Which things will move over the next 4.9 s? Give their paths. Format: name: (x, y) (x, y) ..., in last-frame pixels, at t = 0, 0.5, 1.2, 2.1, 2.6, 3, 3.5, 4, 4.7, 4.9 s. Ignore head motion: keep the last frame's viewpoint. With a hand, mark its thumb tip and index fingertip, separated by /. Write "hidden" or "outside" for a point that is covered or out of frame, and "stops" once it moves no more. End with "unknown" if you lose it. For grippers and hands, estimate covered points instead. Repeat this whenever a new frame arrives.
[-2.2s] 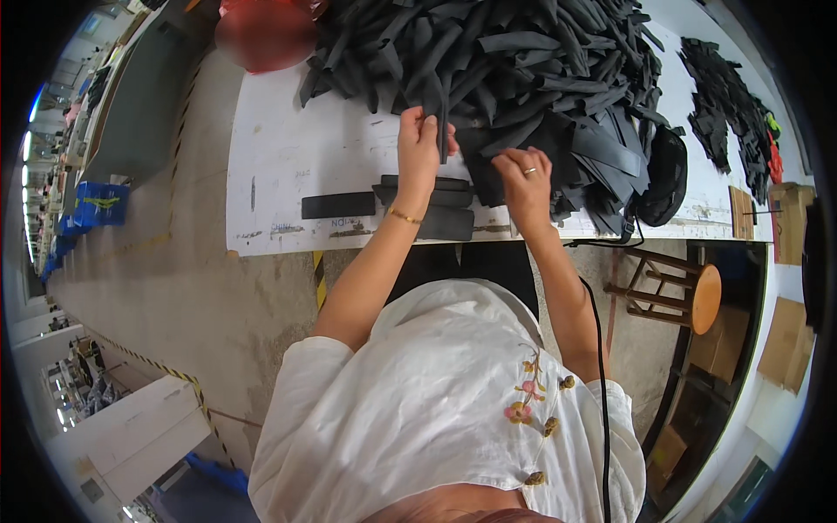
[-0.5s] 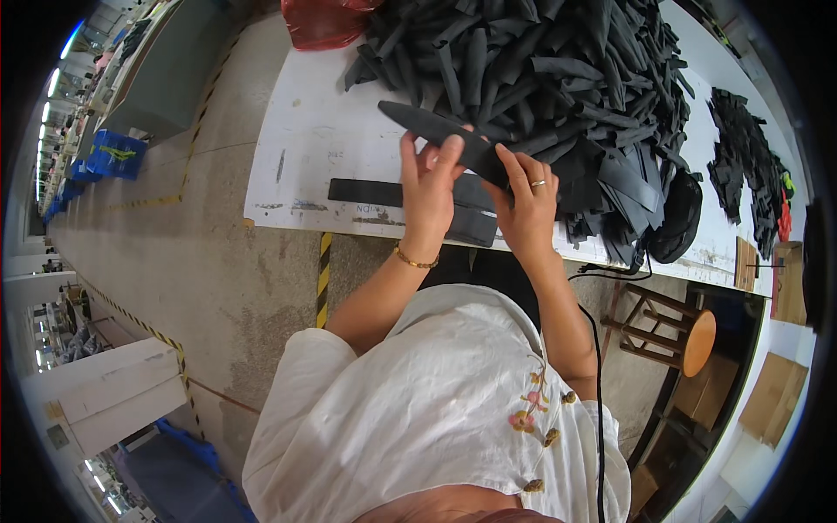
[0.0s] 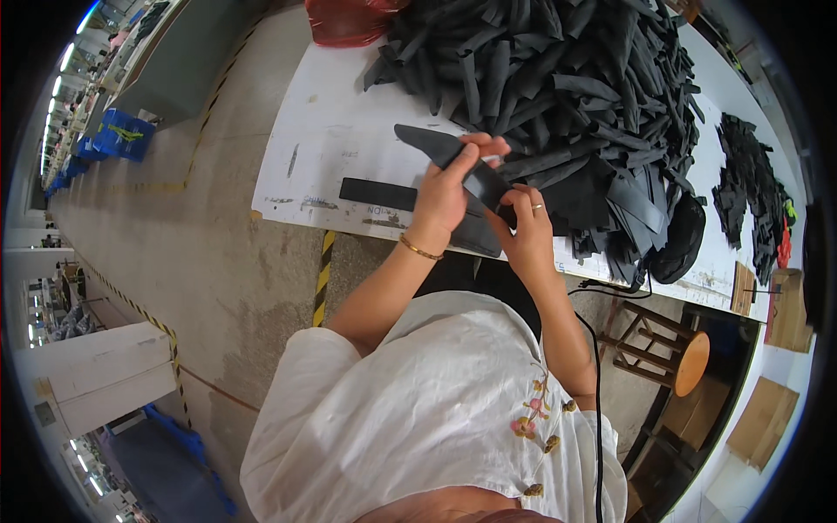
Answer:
dark gray fabric sleeve: (447, 153) (452, 151) (438, 148) (444, 162) (385, 141) (431, 152) (456, 138) (457, 157) (478, 153) (469, 164)
left hand: (472, 145)/(485, 139) (466, 137)/(481, 134) (447, 127)/(465, 120) (461, 152)/(480, 146) (382, 120)/(402, 106) (435, 131)/(458, 123) (439, 140)/(444, 144) (454, 157)/(459, 164) (478, 198)/(481, 206) (452, 167)/(463, 167)
right hand: (494, 211)/(507, 199) (491, 207)/(503, 200) (492, 203)/(503, 202) (484, 204)/(490, 201) (534, 178)/(533, 176) (480, 176)/(476, 180) (499, 183)/(508, 160) (488, 188)/(485, 180) (498, 189)/(495, 184) (493, 193)/(490, 189)

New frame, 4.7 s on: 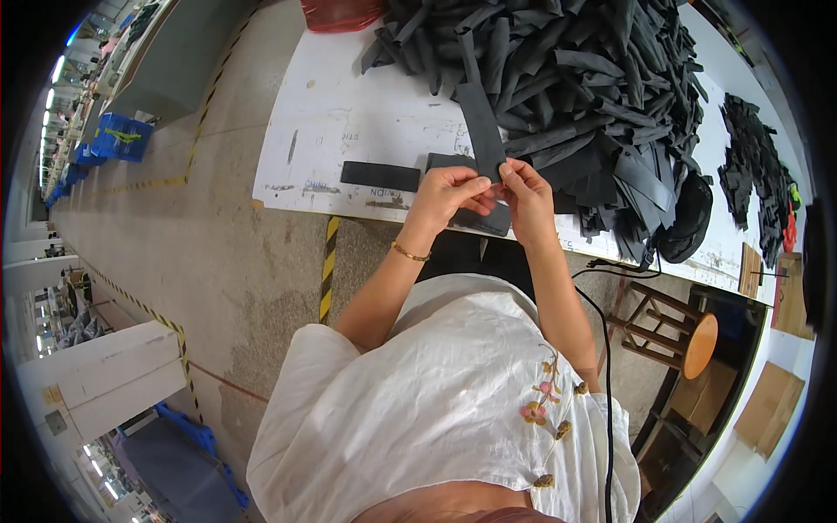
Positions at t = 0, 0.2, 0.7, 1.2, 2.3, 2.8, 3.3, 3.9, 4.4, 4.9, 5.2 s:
dark gray fabric sleeve: (481, 132) (473, 143) (368, 170) (378, 197) (369, 196) stops
dark gray fabric sleeve: hidden hidden hidden hidden hidden (486, 102) (438, 117) (461, 125) (463, 122) (469, 120) (475, 116)
glossy black insert strip: hidden hidden hidden hidden hidden hidden (510, 167) (510, 151) (518, 149) (525, 150) (527, 152)
left hand: (483, 178)/(487, 186) (455, 146)/(466, 147) (347, 163)/(328, 149) (369, 178)/(348, 156) (529, 125)/(525, 123) (492, 108)/(483, 99) (448, 112)/(445, 111) (470, 124)/(472, 121) (475, 124)/(474, 115) (479, 125)/(476, 113) (484, 123)/(482, 110)
right hand: (503, 168)/(500, 163) (498, 173)/(494, 168) (405, 166)/(413, 162) (426, 182)/(432, 179) (543, 198)/(545, 191) (580, 156)/(582, 152) (507, 188)/(522, 173) (520, 163)/(520, 148) (524, 163)/(525, 143) (532, 165)/(530, 145) (536, 165)/(533, 148)

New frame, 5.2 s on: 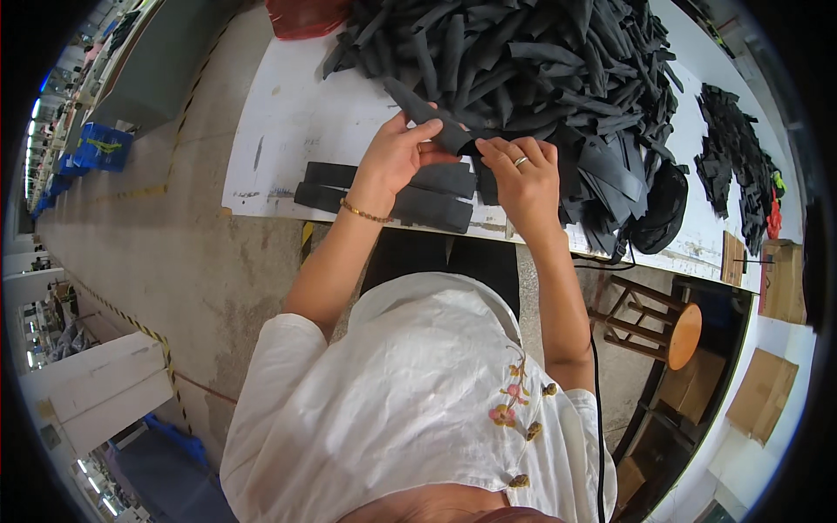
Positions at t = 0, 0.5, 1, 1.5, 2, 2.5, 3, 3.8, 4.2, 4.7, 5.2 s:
dark gray fabric sleeve: (428, 115) (400, 125) (411, 128) (411, 130) (412, 133) (412, 134) (414, 139) (415, 134) (419, 148) (428, 145) (439, 144)
glossy black insert strip: (481, 148) (456, 163) (463, 177) hidden hidden hidden hidden hidden hidden hidden hidden
left hand: (437, 121)/(437, 108) (451, 132)/(453, 117) (456, 132)/(472, 128) (431, 115)/(451, 109) (431, 123)/(453, 117) (429, 120)/(449, 115) (386, 98)/(405, 91) (370, 97)/(392, 86) (370, 100)/(392, 90) (374, 93)/(398, 83) (413, 127)/(418, 130)
right hand: (491, 160)/(486, 143) (455, 172)/(465, 139) (455, 179)/(466, 162) (462, 175)/(469, 169) (459, 173)/(466, 168) (458, 176)/(465, 170) (457, 177)/(463, 172) (461, 155)/(466, 158) (463, 152)/(458, 159) (455, 177)/(454, 173) (490, 189)/(475, 162)

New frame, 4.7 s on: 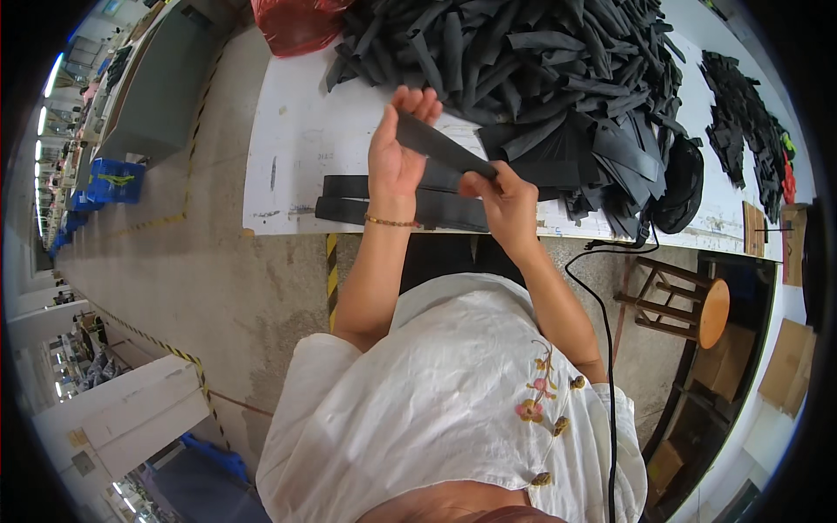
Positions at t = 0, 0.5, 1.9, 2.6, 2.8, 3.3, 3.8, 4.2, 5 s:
dark gray fabric sleeve: (442, 148) (452, 146) (486, 196) (485, 195) (488, 185) (491, 187) (494, 186) (501, 183) (476, 197)
left hand: (381, 103)/(403, 89) (424, 132)/(430, 134) (460, 153)/(469, 156) (472, 169)/(476, 174) (476, 175)/(476, 181) (471, 170)/(480, 181) (483, 200)/(486, 211) (487, 212)/(482, 229) (455, 157)/(460, 157)
right hand: (473, 177)/(470, 173) (509, 186)/(490, 161) (492, 165)/(488, 168) (492, 171)/(490, 172) (499, 163)/(497, 160) (502, 162)/(497, 162) (501, 158)/(498, 161) (515, 157)/(511, 159) (482, 172)/(478, 173)

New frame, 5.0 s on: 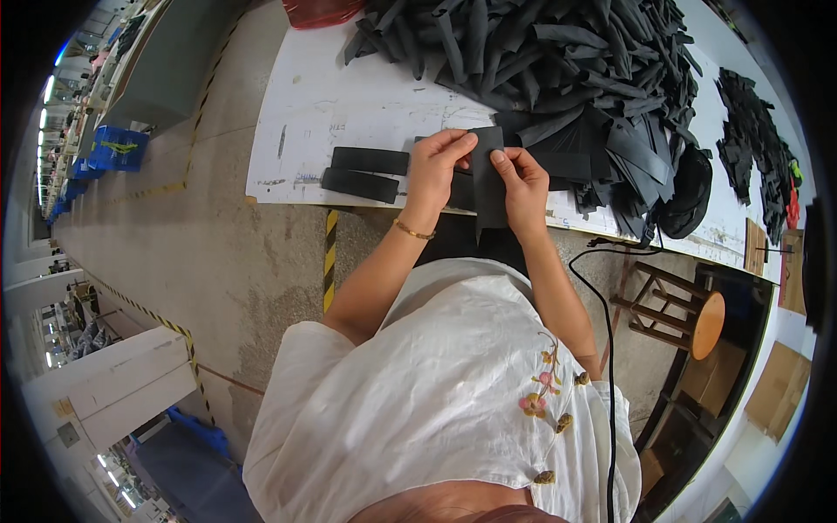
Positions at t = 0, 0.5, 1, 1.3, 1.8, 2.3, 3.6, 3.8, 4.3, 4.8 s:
dark gray fabric sleeve: (489, 178) (476, 171) (472, 174) (465, 169) (446, 151) (457, 155) (466, 151) stops
dark gray fabric sleeve: (450, 47) (450, 47) (450, 47) (450, 47) (450, 47) (450, 47) (426, 74) (437, 90) (453, 107) (456, 100)
glossy black insert strip: hidden hidden hidden hidden hidden hidden (501, 136) (498, 136) (500, 139) (516, 127)
left hand: (471, 136)/(475, 138) (480, 132)/(496, 130) (477, 136)/(488, 143) (460, 129)/(473, 134) (417, 108)/(430, 104) (452, 173)/(454, 139) (434, 89)/(443, 89) (443, 96)/(449, 99) (457, 106)/(454, 105) (479, 116)/(469, 109)
right hand: (496, 154)/(492, 155) (485, 161)/(483, 161) (484, 162)/(482, 153) (482, 164)/(481, 155) (493, 170)/(492, 173) (499, 159)/(506, 154) (501, 160)/(519, 151) (502, 166)/(515, 151) (513, 157)/(515, 142) (520, 141)/(519, 130)

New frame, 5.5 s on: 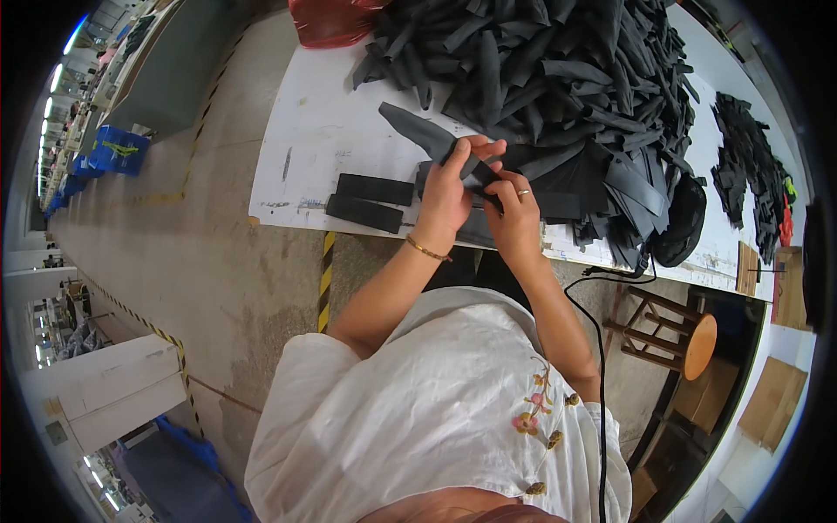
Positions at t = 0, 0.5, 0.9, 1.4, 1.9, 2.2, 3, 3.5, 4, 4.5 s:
dark gray fabric sleeve: (433, 140) (423, 144) (440, 152) (443, 157) (448, 162) (448, 162) (455, 167) (455, 184) (462, 223) (462, 224)
left hand: (463, 138)/(485, 140) (449, 136)/(466, 137) (467, 149)/(486, 150) (453, 138)/(469, 135) (452, 137)/(464, 133) (430, 123)/(446, 119) (412, 127)/(435, 118) (415, 147)/(432, 138) (436, 199)/(434, 193) (465, 202)/(480, 160)
right hand: (489, 203)/(491, 190) (483, 202)/(491, 196) (485, 204)/(488, 197) (491, 198)/(499, 193) (491, 205)/(494, 198) (492, 205)/(498, 202) (508, 180)/(504, 183) (492, 201)/(490, 199) (493, 237)/(505, 222) (488, 251)/(503, 216)

